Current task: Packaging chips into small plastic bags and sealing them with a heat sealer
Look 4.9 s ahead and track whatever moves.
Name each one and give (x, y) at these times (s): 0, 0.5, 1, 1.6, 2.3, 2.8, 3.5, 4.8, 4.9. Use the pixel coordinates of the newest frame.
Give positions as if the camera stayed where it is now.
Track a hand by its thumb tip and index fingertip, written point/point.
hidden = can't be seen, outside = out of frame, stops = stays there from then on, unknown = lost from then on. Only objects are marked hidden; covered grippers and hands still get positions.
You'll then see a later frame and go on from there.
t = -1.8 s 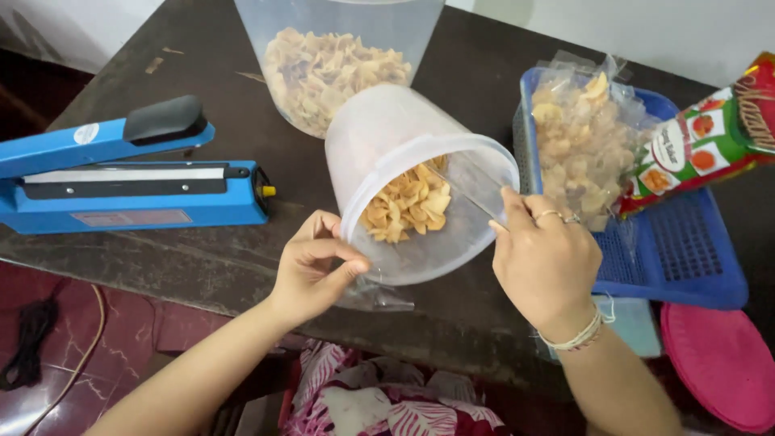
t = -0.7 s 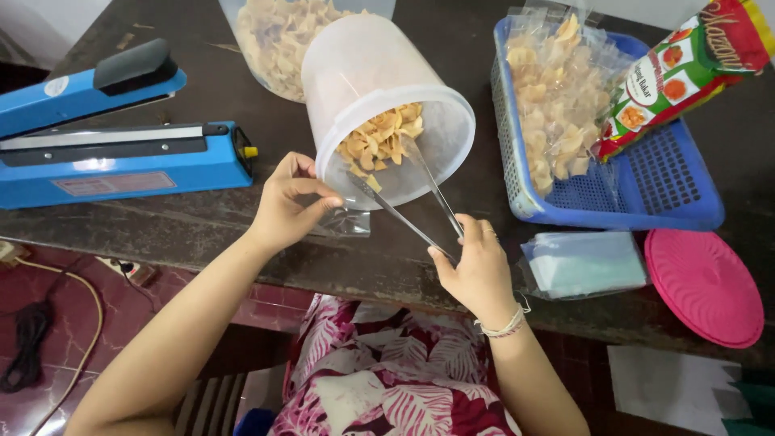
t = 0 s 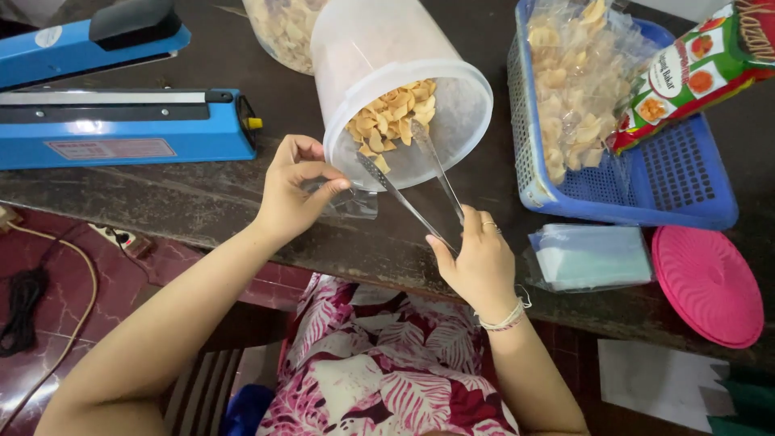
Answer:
metal tongs: (430, 205) (443, 198) (458, 202) (459, 177) (459, 180) (455, 199) (456, 201) (441, 217) (441, 214)
small clear plastic bag: (350, 201) (342, 207) (342, 204) (345, 202) (338, 193) (342, 189) (339, 195) (334, 213) (334, 212)
yellow chip: hidden hidden hidden hidden hidden hidden (407, 137) (356, 202) (355, 199)
left hand: (349, 179)/(340, 179) (338, 189)/(334, 188) (340, 198)/(337, 195) (341, 200)/(339, 197) (335, 192)/(336, 188) (344, 171)/(340, 171) (333, 177)/(328, 178) (336, 190)/(334, 195) (335, 189)/(332, 191)
right hand: (432, 241)/(463, 211) (456, 237)/(468, 221) (475, 242)/(482, 228) (470, 214)/(484, 201) (470, 215)/(480, 199) (471, 233)/(488, 210) (471, 234)/(479, 214) (481, 243)/(478, 215) (480, 241)/(477, 212)

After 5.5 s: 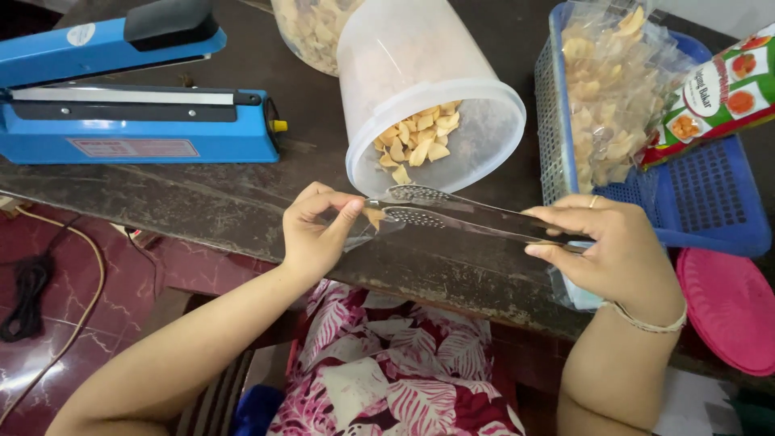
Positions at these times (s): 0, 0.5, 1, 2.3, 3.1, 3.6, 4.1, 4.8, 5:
translucent white plastic tub of chips: (426, 99) (426, 99) (426, 99) (426, 99) (426, 99) (426, 99) (426, 99) (441, 97) (442, 97)
metal tongs: (482, 219) (477, 214) (481, 214) (522, 209) (474, 206) (461, 194) (481, 185) (469, 194) (469, 195)
small clear plastic bag: (362, 225) (386, 228) (393, 237) (360, 223) (383, 216) (377, 207) (383, 200) (396, 211) (399, 205)
yellow chip: (374, 217) hidden hidden (348, 222) (356, 214) (350, 212) (352, 210) (362, 212) (365, 210)
left hand: (359, 199)/(363, 204) (379, 216)/(377, 216) (398, 238)/(396, 228) (379, 238)/(351, 211) (373, 229)/(358, 207) (368, 229)/(351, 206) (379, 233)/(350, 202) (378, 219)/(375, 193) (377, 221)/(380, 179)
right hand: (531, 250)/(527, 213) (474, 259)/(455, 231) (418, 244)/(430, 237) (501, 265)/(490, 230) (493, 234)/(509, 214) (472, 207)/(481, 193) (500, 207)/(509, 195) (487, 214)/(496, 206) (486, 214)/(495, 207)

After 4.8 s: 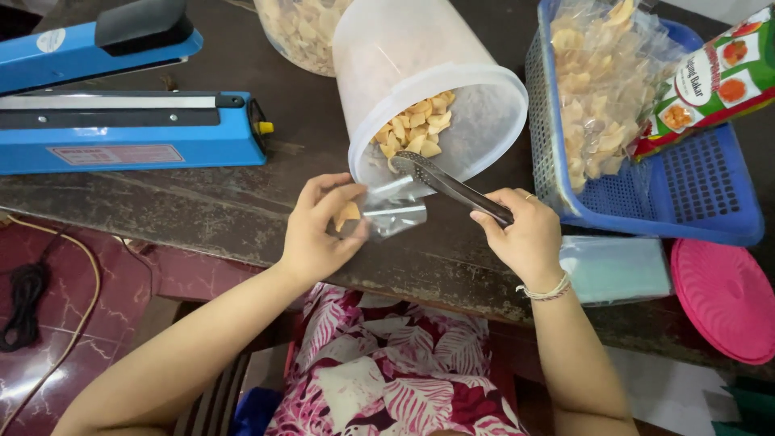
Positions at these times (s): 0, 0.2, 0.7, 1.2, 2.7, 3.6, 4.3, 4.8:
metal tongs: (458, 191) (458, 192) (463, 193) (504, 202) (526, 183) (497, 166) (504, 145) (488, 167)
small clear plastic bag: (383, 211) (385, 205) (373, 203) (377, 205) (379, 221) (377, 224) (370, 216) (360, 213)
yellow chip: hidden hidden hidden (425, 170) (412, 205) (388, 212) (351, 219) hidden
left hand: (365, 219)/(360, 193) (364, 221)/(365, 180) (356, 230)/(347, 186) (371, 240)/(349, 192) (370, 247)/(364, 202) (372, 250)/(363, 204) (368, 245)/(354, 203) (366, 240)/(350, 198)
right hand: (477, 211)/(486, 202) (475, 210)/(484, 204) (481, 217)/(487, 205) (531, 232)/(531, 220) (565, 190)/(569, 192) (541, 175)/(544, 168) (553, 159)/(551, 143) (531, 184)/(533, 174)

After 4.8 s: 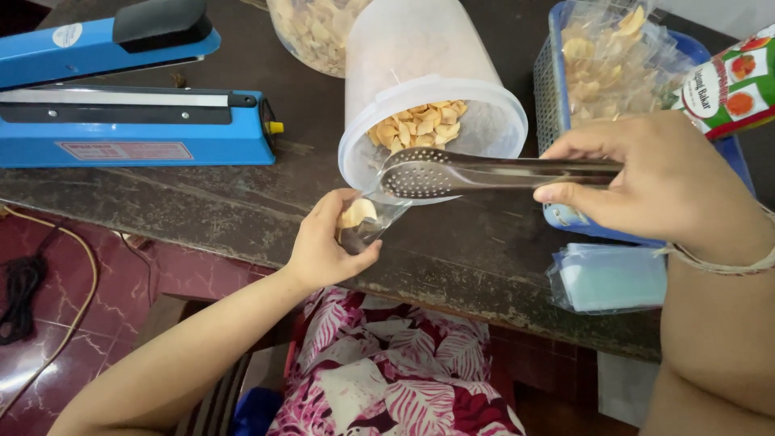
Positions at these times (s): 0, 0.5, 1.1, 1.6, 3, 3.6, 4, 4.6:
metal tongs: (503, 173) (524, 189) (487, 185) (467, 195) (520, 197) (556, 233) (568, 242) (501, 228)
small clear plastic bag: (371, 214) (347, 208) (361, 205) (366, 205) (373, 207) (377, 219) (380, 226) (381, 236)
yellow chip: hidden hidden hidden hidden (433, 156) (417, 203) (406, 220) (360, 240)
left hand: (376, 242)/(360, 199) (370, 227)/(340, 204) (366, 231)/(340, 201) (369, 235)/(346, 198) (360, 233)/(360, 202) (359, 242)/(369, 204) (361, 250)/(375, 210) (365, 266)/(367, 214)
right hand: (545, 191)/(547, 181) (553, 226)/(571, 176) (511, 217)/(528, 191) (483, 218)/(498, 198) (550, 217)/(569, 207) (588, 228)/(591, 231) (576, 234)/(574, 241) (496, 212)/(504, 225)

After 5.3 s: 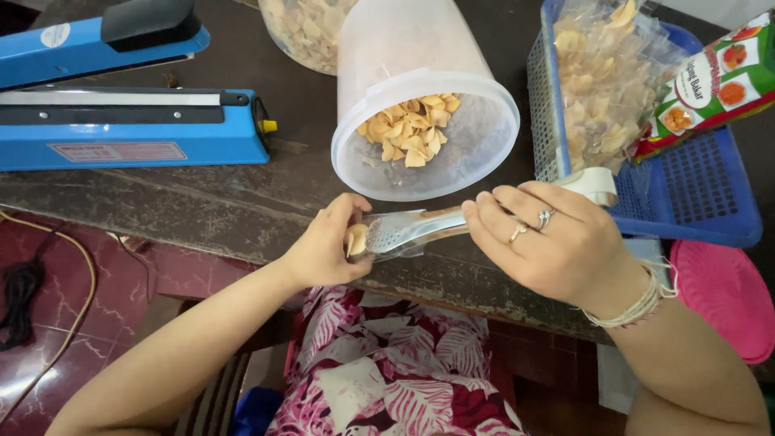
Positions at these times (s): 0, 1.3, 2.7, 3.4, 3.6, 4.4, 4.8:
metal tongs: (478, 216) (506, 221) (472, 193) (493, 203) (519, 217) (536, 228) (545, 227)
small clear plastic bag: (383, 236) (374, 207) (377, 202) (376, 200) (375, 203) (375, 211) (383, 222)
yellow chip: hidden hidden hidden (415, 158) (433, 166) (421, 199) (419, 213)
left hand: (368, 258)/(366, 213) (350, 234)/(341, 208) (347, 233)/(339, 203) (353, 232)/(339, 202) (358, 227)/(343, 204) (353, 234)/(345, 214) (358, 242)/(355, 211)
right hand: (470, 207)/(473, 213) (522, 253)/(547, 219) (491, 216)/(506, 205) (513, 231)/(529, 217) (541, 248)/(553, 230) (566, 248)/(580, 223) (581, 243)/(586, 211)

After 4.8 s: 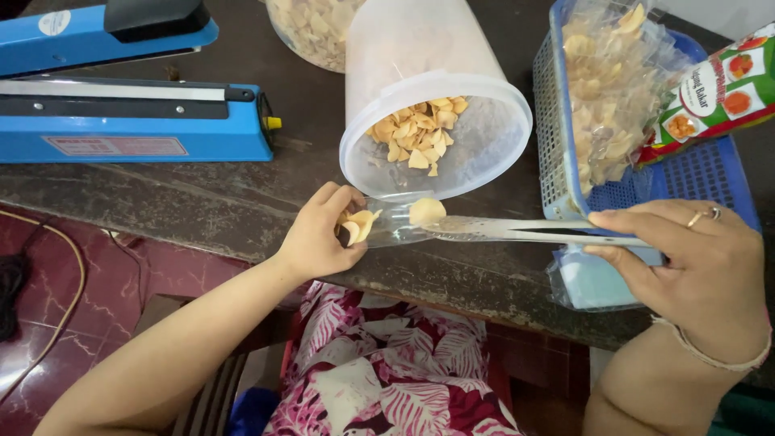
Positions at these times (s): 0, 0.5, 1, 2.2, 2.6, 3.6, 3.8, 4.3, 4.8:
metal tongs: (555, 231) (576, 213) (553, 213) (494, 183) (515, 192) (530, 215) (527, 212) (526, 208) (580, 190)
small clear plastic bag: (387, 222) (378, 222) (351, 213) (373, 200) (375, 199) (382, 221) (385, 228) (381, 224) (319, 163)
yellow chip: (426, 213) (369, 223) hidden hidden hidden hidden hidden hidden hidden
yellow chip: hidden hidden hidden hidden (422, 151) (410, 209) (401, 216) (385, 220) hidden
left hand: (361, 242)/(359, 210) (356, 236)/(359, 211) (360, 246)/(378, 224) (356, 229)/(352, 196) (354, 228)/(351, 200) (360, 240)/(369, 215) (354, 250)/(378, 224) (355, 253)/(378, 226) (340, 228)/(367, 202)
right hand: (591, 248)/(597, 216) (619, 236)/(625, 189) (576, 240)/(595, 199) (517, 192)/(519, 186) (536, 209)/(550, 196) (555, 235)/(564, 209) (565, 230)/(576, 201) (565, 226)/(573, 187) (613, 219)/(632, 174)

